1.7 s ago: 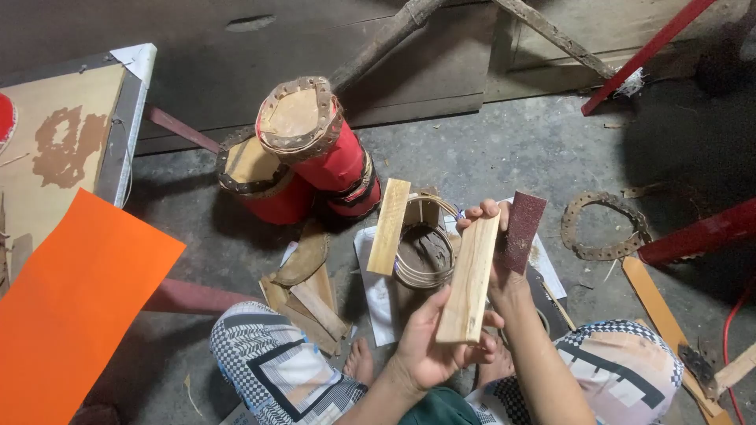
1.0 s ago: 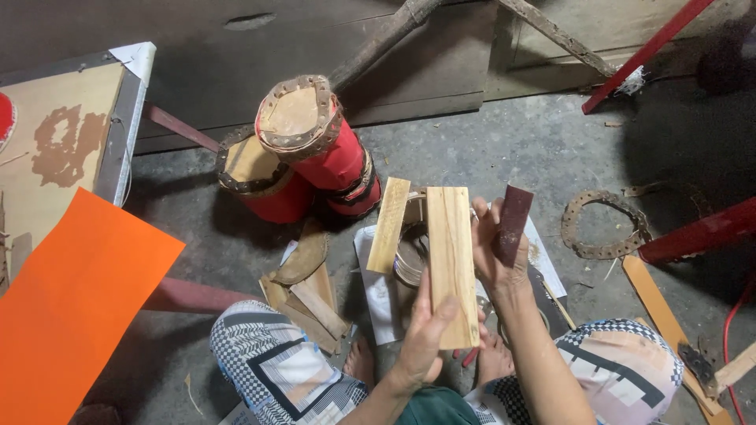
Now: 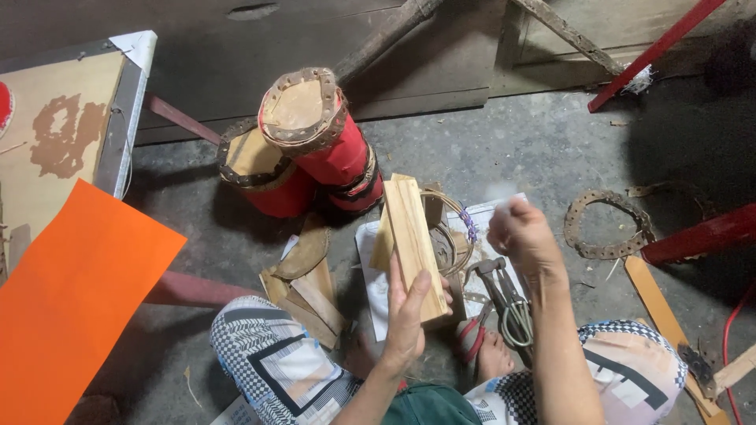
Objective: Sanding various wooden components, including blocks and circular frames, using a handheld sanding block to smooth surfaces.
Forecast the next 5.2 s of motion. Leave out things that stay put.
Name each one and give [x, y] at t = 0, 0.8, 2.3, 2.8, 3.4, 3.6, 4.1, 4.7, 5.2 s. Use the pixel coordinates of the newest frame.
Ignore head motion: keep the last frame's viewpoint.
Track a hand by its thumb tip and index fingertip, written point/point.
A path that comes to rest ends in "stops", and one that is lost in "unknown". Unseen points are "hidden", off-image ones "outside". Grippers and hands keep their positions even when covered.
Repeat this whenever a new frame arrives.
wide grained pine slat: [415, 249] [380, 236] [379, 235] [409, 238] [438, 246] [445, 249] [447, 251] [424, 236] [444, 257]
maroon sandpaper piece: [503, 203] [435, 248] [431, 252] [430, 256] [455, 239] [460, 235] [463, 235] [444, 249] [475, 225]
left hand: [427, 272]/[407, 241] [417, 261]/[371, 236] [418, 256]/[374, 232] [431, 262]/[418, 235] [410, 265]/[416, 248] [425, 264]/[429, 239] [427, 264]/[437, 241] [404, 250]/[408, 232] [421, 264]/[438, 246]
right hand: [492, 215]/[506, 225] [443, 254]/[447, 238] [434, 258]/[432, 244] [445, 242]/[443, 237] [466, 223]/[462, 212] [473, 220]/[467, 211] [476, 213]/[469, 214] [434, 237]/[449, 216] [469, 212]/[479, 198]

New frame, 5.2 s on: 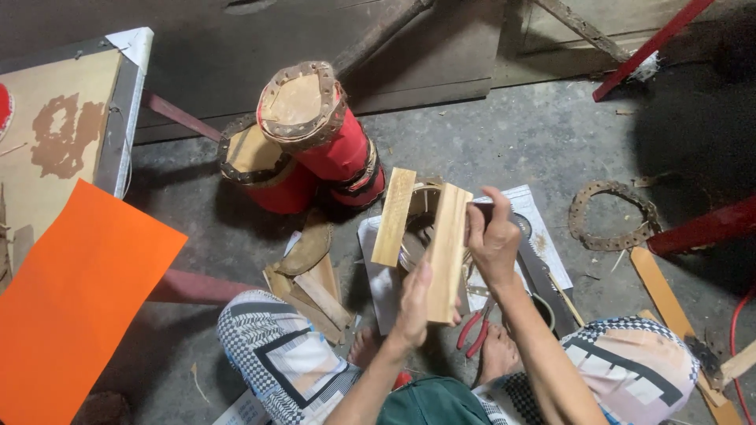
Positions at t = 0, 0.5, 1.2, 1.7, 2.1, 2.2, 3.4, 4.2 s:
wide grained pine slat: [446, 253] [447, 254] [443, 248] [446, 257] [447, 257] [452, 263] [450, 258] [454, 266]
maroon sandpaper piece: [478, 220] [474, 219] [440, 243] [467, 228] [479, 224] [482, 223] [475, 228] [485, 230]
left hand: [423, 260]/[440, 241] [425, 260]/[440, 241] [425, 256]/[438, 240] [423, 262]/[439, 242] [426, 262]/[444, 246] [432, 268]/[449, 251] [430, 261]/[447, 244] [434, 270]/[453, 254]
right hand: [472, 207]/[482, 192] [463, 208]/[475, 202] [435, 253]/[431, 247] [455, 236]/[464, 225] [449, 245]/[449, 233] [478, 209]/[478, 187] [466, 230]/[476, 224] [481, 212]/[488, 196]

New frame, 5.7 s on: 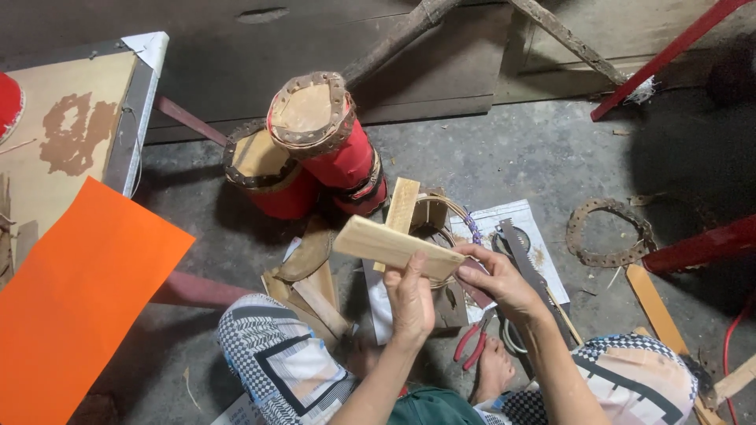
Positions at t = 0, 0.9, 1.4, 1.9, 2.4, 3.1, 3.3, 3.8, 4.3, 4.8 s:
wide grained pine slat: [399, 249] [447, 301] [452, 287] [457, 305] [445, 295] [454, 300] [444, 289] [448, 294] [450, 285] [466, 307]
maroon sandpaper piece: [475, 283] [493, 276] [485, 250] [477, 226] [477, 230] [476, 235] [484, 233] [505, 228] [491, 274] [497, 241]
left hand: [424, 251]/[407, 236] [449, 316]/[450, 275] [437, 276]/[457, 275] [445, 299]/[456, 277] [435, 280]/[454, 277] [442, 293]/[458, 276] [432, 279]/[450, 268] [451, 310]/[456, 285] [470, 308]/[465, 306] [462, 317]/[465, 292]
right hand: [456, 267]/[447, 250] [481, 251]/[470, 244] [442, 270]/[450, 255] [485, 209]/[487, 219] [454, 238]/[454, 245] [482, 216]/[485, 221] [452, 250]/[458, 262] [518, 209]/[517, 208] [471, 251]/[470, 254] [488, 226]/[502, 201]

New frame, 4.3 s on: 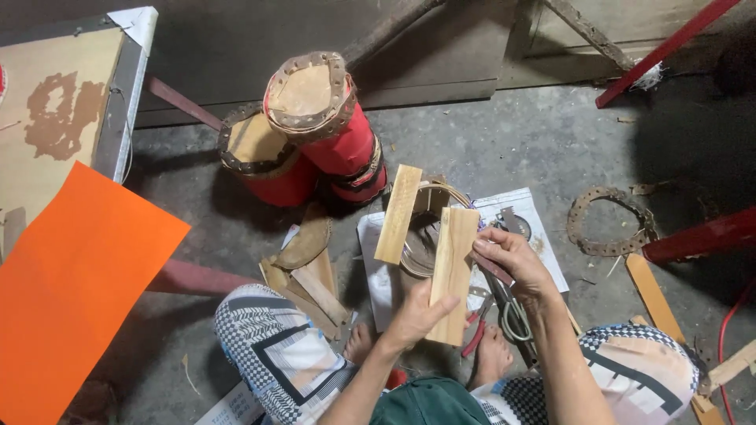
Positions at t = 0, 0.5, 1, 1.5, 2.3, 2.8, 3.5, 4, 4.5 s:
wide grained pine slat: [452, 276] [468, 298] [458, 283] [448, 245] [426, 225] stops
maroon sandpaper piece: [494, 264] [500, 232] [523, 226] [472, 255] [451, 232] [479, 226] [494, 224] [503, 226] [510, 226]
pale whitish wooden slat: [321, 295] [321, 295] [321, 295] [321, 295] [321, 295] [310, 286] [344, 276] [375, 207] [378, 210]
left hand: [473, 299]/[467, 297] [464, 308]/[467, 282] [448, 300]/[455, 290] [436, 255]/[435, 276] [279, 256]/[275, 253] [324, 298]/[310, 303] [354, 271]/[355, 270] [380, 205]/[377, 203] [383, 209]/[377, 206]
right hand: [474, 241]/[472, 244] [492, 216]/[506, 190] [533, 203]/[536, 199] [448, 231]/[452, 239] [439, 218]/[453, 209] [472, 208]/[480, 198] [487, 207]/[486, 199] [494, 207]/[496, 196] [503, 206]/[504, 196]

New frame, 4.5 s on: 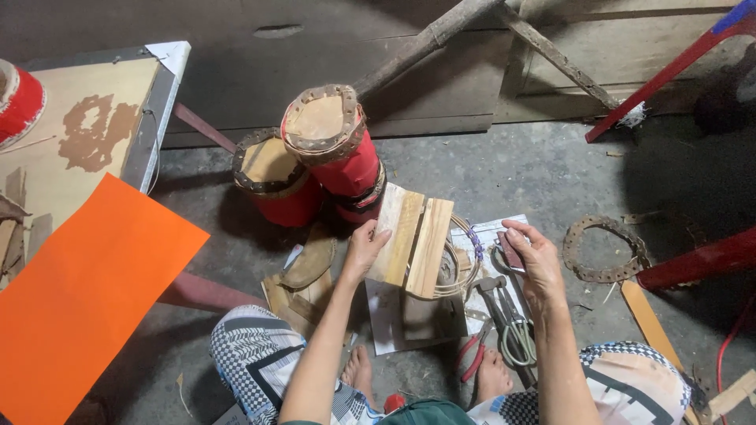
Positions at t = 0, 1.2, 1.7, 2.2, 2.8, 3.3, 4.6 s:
maroon sandpaper piece: [513, 249] hidden hidden [486, 243] [536, 237] [523, 241] [520, 243]
pale whitish wooden slat: [385, 231] [462, 281] [461, 293] [463, 304] [458, 297] [453, 298] [429, 301]
left hand: [388, 232]/[383, 229] [447, 274]/[457, 262] [445, 286]/[456, 268] [445, 293]/[456, 274] [438, 299]/[453, 277] [445, 306]/[461, 289] [409, 278]/[440, 292]
right hand: [505, 230]/[506, 220] [473, 239]/[478, 242] [486, 237]/[483, 244] [492, 228]/[489, 237] [550, 222]/[551, 219] [530, 224]/[528, 225] [524, 225]/[524, 227]

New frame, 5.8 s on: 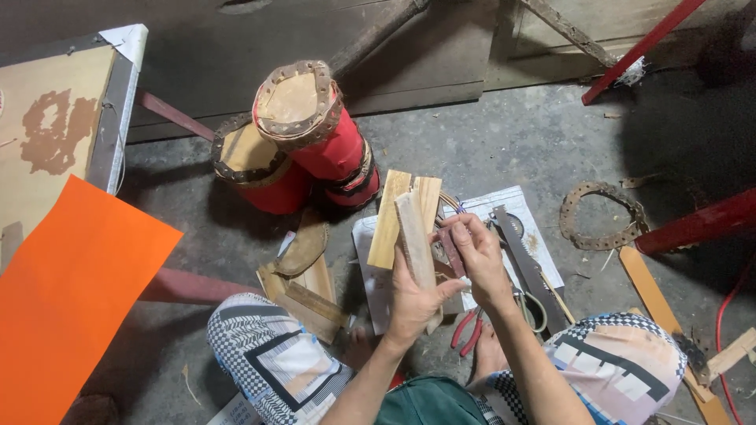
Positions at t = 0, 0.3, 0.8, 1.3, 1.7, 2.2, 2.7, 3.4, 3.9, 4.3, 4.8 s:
maroon sandpaper piece: [452, 249] [444, 248] [450, 256] [435, 272] [440, 254] [455, 238] [453, 232] [454, 232] [461, 218] [421, 258] [436, 242]
pale whitish wooden slat: [417, 257] [405, 257] [414, 263] [416, 270] [411, 269] [414, 263] [433, 259] [435, 260] [438, 262] [422, 252] [427, 262]
left hand: [464, 281]/[416, 227] [449, 270]/[398, 219] [444, 280]/[409, 228] [452, 280]/[443, 251] [427, 256]/[423, 246] [398, 246]/[432, 253] [420, 262]/[454, 272] [417, 266]/[427, 248] [421, 259]/[433, 257] [418, 250]/[438, 256] [418, 262]/[437, 274]
right hand: [454, 219]/[440, 221] [458, 226]/[437, 220] [442, 273]/[439, 234] [445, 247]/[441, 230] [438, 245]/[442, 234] [457, 226]/[452, 221] [452, 224]/[458, 226] [457, 223]/[478, 243] [452, 229]/[460, 248] [420, 252]/[434, 272] [441, 242]/[450, 256]

